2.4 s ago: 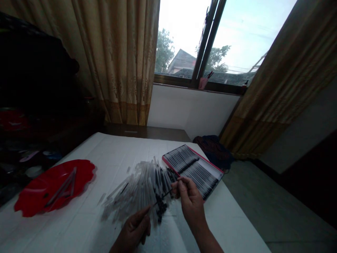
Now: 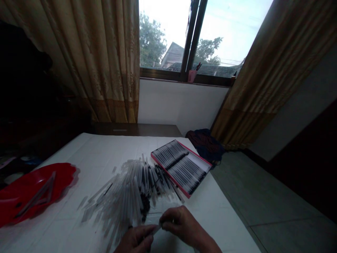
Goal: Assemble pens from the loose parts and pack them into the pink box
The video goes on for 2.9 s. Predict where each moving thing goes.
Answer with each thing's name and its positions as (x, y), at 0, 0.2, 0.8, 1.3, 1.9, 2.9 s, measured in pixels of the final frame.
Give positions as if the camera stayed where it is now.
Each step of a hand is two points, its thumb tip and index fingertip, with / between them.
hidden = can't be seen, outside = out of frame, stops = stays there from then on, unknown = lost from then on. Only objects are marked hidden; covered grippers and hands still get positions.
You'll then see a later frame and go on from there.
translucent pen barrel: (155, 230) (156, 232) (155, 226) (155, 224) stops
small black pen tip: (161, 225) (160, 224) (160, 221) (161, 219) (162, 218) (160, 215)
left hand: (156, 237)/(163, 230) (156, 241)/(164, 236) (158, 235)/(163, 229) (157, 233)/(162, 228) (158, 233)/(163, 228) (156, 229)/(157, 223)
right hand: (164, 227)/(159, 227) (161, 221)/(165, 239) (163, 220)/(160, 221) (164, 214)/(160, 220) (164, 213)/(161, 216) (161, 211)/(161, 222)

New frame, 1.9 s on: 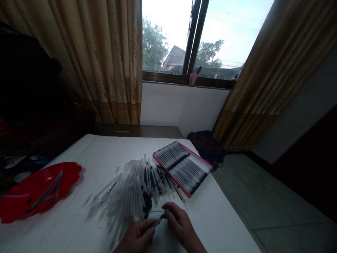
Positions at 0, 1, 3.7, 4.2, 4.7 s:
left hand: (159, 229)/(164, 226) (158, 226)/(159, 221) unknown
right hand: (166, 211)/(163, 214) (163, 209)/(162, 220) (158, 187)/(156, 188) (152, 190)/(152, 193) (185, 199)/(185, 198)

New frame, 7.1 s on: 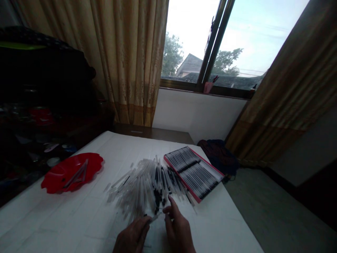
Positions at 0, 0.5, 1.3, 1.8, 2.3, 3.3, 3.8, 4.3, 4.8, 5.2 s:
translucent pen barrel: (153, 219) (151, 220) (155, 224) (156, 225) (157, 228) (166, 216) stops
small black pen tip: hidden hidden (160, 221) (161, 223) (165, 219) (172, 213) stops
left hand: (147, 230)/(151, 220) (147, 231)/(151, 220) (151, 232)/(154, 223) (150, 233)/(155, 225) (150, 235)/(155, 229) (160, 222)/(166, 218) stops
right hand: (167, 216)/(164, 199) (167, 204)/(164, 203) (163, 223)/(159, 220) (163, 222)/(158, 223) (162, 222)/(160, 230) (174, 210)/(170, 217) (173, 211)/(172, 223) (173, 215)/(173, 224) (174, 217)/(172, 221) (174, 217)/(172, 217)

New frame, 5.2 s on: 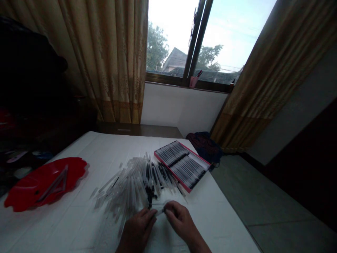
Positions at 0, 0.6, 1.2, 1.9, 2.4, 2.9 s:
translucent pen barrel: (159, 212) (163, 206) (161, 211) (170, 202) (164, 204) (155, 211)
left hand: (154, 219)/(158, 213) (151, 218)/(154, 210) (150, 216)/(149, 211) (127, 208)/(129, 201) (96, 204)/(98, 199) (109, 214)/(115, 206)
right hand: (167, 211)/(165, 211) (176, 199)/(175, 200) (175, 212)/(176, 211) (174, 207)/(170, 204) (172, 212)/(168, 206) (165, 216)/(159, 212)

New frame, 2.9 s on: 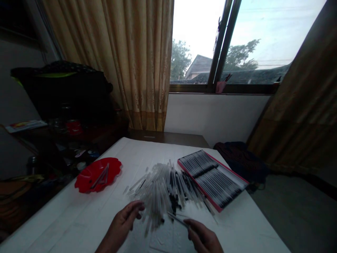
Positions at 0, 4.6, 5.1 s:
right hand: (191, 228)/(184, 222) (236, 180)/(231, 177) (181, 215)/(177, 210)

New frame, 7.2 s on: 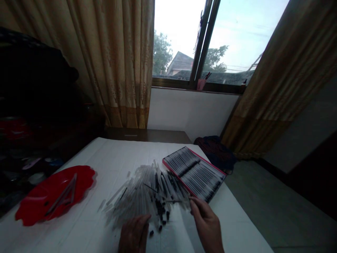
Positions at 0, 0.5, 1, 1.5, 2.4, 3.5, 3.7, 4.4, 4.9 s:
black ink refill: (175, 201) (179, 213) (177, 213) (178, 211) (162, 222) hidden hidden hidden hidden
translucent pen barrel: hidden hidden (153, 222) (153, 222) (153, 225) (181, 226) stops
left hand: (145, 229)/(149, 217) (148, 231)/(151, 220) (150, 232)/(154, 221) (150, 232)/(153, 222) (149, 233)/(153, 223) (174, 234)/(178, 224) stops
right hand: (191, 202)/(188, 201) (197, 207)/(193, 207) (191, 206)/(187, 206) (199, 207)/(195, 208) (176, 219)/(172, 215) (191, 226)/(186, 222) (187, 224)/(184, 221) (186, 224)/(181, 224) (186, 217)/(183, 232)

